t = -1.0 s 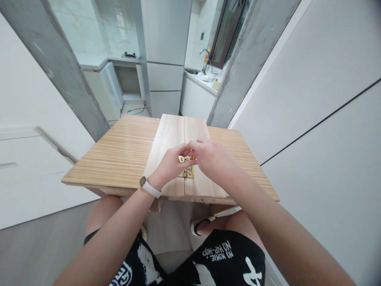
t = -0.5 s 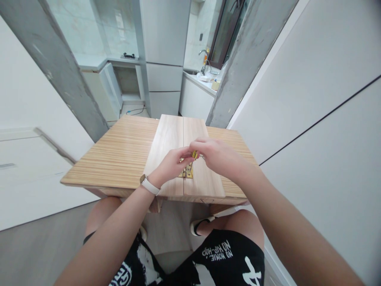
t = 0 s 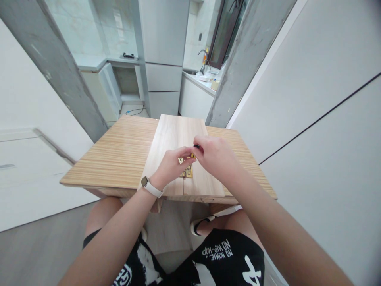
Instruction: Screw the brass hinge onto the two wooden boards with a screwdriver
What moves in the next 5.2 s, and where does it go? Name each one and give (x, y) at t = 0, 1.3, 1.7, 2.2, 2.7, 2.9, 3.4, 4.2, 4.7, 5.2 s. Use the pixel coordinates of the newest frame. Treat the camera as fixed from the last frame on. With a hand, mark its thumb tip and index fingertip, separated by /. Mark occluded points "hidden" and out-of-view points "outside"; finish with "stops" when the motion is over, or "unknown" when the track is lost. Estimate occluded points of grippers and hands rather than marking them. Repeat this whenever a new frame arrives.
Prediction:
right hand: (193, 147)/(196, 152) (194, 147)/(197, 147) (193, 146)/(196, 153) (199, 149)/(195, 155) (197, 152)/(189, 148) (194, 147)/(198, 147) (195, 148)/(195, 153) (190, 150)/(196, 146) (194, 149)/(194, 155) (199, 153)/(188, 152)

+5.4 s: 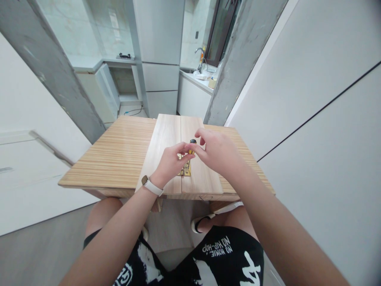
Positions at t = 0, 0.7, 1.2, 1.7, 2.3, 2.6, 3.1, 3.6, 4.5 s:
left hand: (193, 155)/(193, 153) (192, 157)/(196, 144) (191, 155)/(190, 152) (194, 156)/(198, 147) (195, 155)/(194, 154) (195, 157)/(197, 149) (195, 156)/(193, 155) (194, 156)/(198, 153) (195, 157)/(196, 153)
right hand: (190, 145)/(195, 141) (197, 147)/(190, 147) (189, 147)/(192, 142) (193, 146)/(187, 149) (191, 145)/(196, 146) (195, 144)/(193, 149) (192, 147)/(192, 141) (201, 149)/(190, 153) (196, 148)/(190, 139)

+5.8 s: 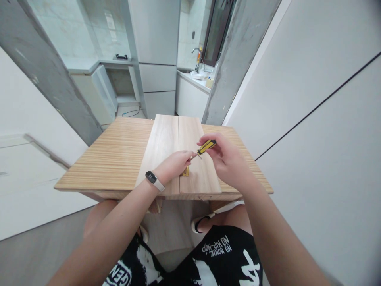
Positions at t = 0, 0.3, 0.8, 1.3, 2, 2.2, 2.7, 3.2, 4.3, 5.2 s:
yellow and black screwdriver: (201, 150) (231, 157) (236, 176) (197, 158) (178, 154) (173, 154) (173, 155) (174, 155) (175, 151) (172, 154)
small metal screw: (190, 160) (194, 151) (196, 153) (192, 154) (192, 154) (192, 154) (192, 154) hidden hidden hidden
left hand: (191, 162)/(194, 162) (192, 153)/(196, 150) (192, 153)/(196, 149) (168, 160)/(170, 160) (164, 165)/(166, 164) (164, 165)/(166, 164) (163, 165)/(166, 164) (176, 159)/(173, 152) (176, 155)/(180, 147) (175, 158)/(172, 158)
right hand: (210, 151)/(201, 143) (239, 157)/(240, 149) (245, 177)/(246, 170) (202, 157)/(207, 148) (176, 156)/(176, 149) (169, 153)/(168, 152) (162, 137)/(168, 158) (158, 137)/(173, 152) (177, 145)/(175, 148) (167, 147)/(174, 153)

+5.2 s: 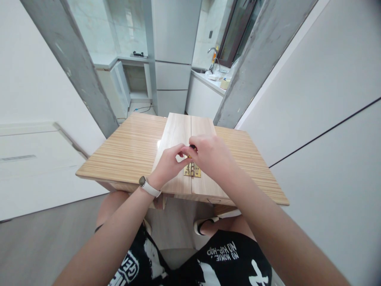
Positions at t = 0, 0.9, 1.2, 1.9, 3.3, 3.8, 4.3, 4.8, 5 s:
left hand: (192, 158)/(189, 157) (191, 158)/(190, 158) (192, 157)/(192, 157) (193, 158)/(195, 153) (195, 159)/(191, 158) (195, 158)/(197, 148) (192, 158)/(188, 157) (192, 160)/(194, 148) (192, 160)/(193, 152)
right hand: (186, 147)/(192, 153) (187, 152)/(186, 145) (191, 145)/(194, 148) (197, 153)/(188, 153) (190, 148)/(194, 144) (196, 149)/(192, 151) (186, 151)/(190, 146) (194, 152)/(183, 154) (195, 154)/(181, 158)

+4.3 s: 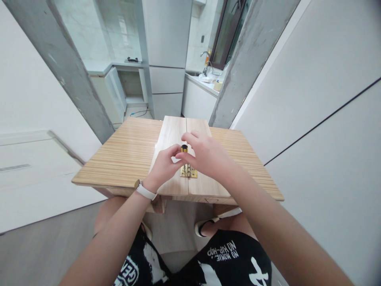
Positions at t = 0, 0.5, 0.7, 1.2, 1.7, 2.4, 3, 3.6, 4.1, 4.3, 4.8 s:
yellow and black screwdriver: (185, 153) (182, 155) (183, 156) (184, 158) (185, 154) (184, 154) (184, 154) (185, 155) (189, 152) (190, 153) (247, 160)
small metal screw: hidden hidden hidden hidden hidden hidden hidden hidden (182, 165) (184, 164) (193, 159)
left hand: (186, 159)/(182, 158) (186, 160)/(188, 150) (186, 161)/(188, 153) (188, 160)/(186, 158) (187, 159)/(186, 157) (187, 159)/(185, 158) (186, 159)/(184, 157) (188, 161)/(188, 159) (185, 168)/(186, 164) (185, 168)/(186, 171) (194, 159)/(194, 160)
right hand: (180, 153)/(183, 147) (187, 153)/(177, 155) (189, 155)/(175, 160) (184, 152)/(185, 155) (187, 154)/(181, 152) (188, 154)/(181, 155) (187, 155)/(181, 157) (188, 155)/(178, 154) (189, 155)/(180, 146) (191, 156)/(180, 146) (246, 147)/(248, 142)

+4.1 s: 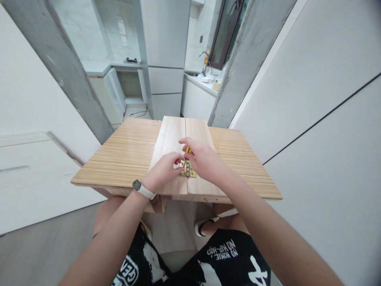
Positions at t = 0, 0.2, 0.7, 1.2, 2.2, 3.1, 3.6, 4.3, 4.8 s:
yellow and black screwdriver: (188, 152) (189, 153) (245, 159) (260, 192) (207, 154) (203, 153) (200, 149) (202, 153) (202, 150)
small metal screw: (182, 164) (183, 164) (193, 159) (202, 151) hidden hidden hidden hidden hidden
left hand: (184, 167)/(185, 164) (184, 167)/(185, 171) (193, 159)/(193, 159) (203, 153)/(203, 153) (172, 168)/(172, 167) (179, 162)/(178, 161) (201, 155)/(202, 149) (203, 159)/(204, 155) (202, 154)/(205, 146)
right hand: (188, 155)/(179, 146) (190, 155)/(179, 146) (244, 146)/(246, 141) (269, 181)/(271, 176) (225, 133)/(217, 150) (208, 135)/(213, 147) (200, 135)/(208, 148) (209, 128)/(211, 144) (206, 126)/(204, 140)

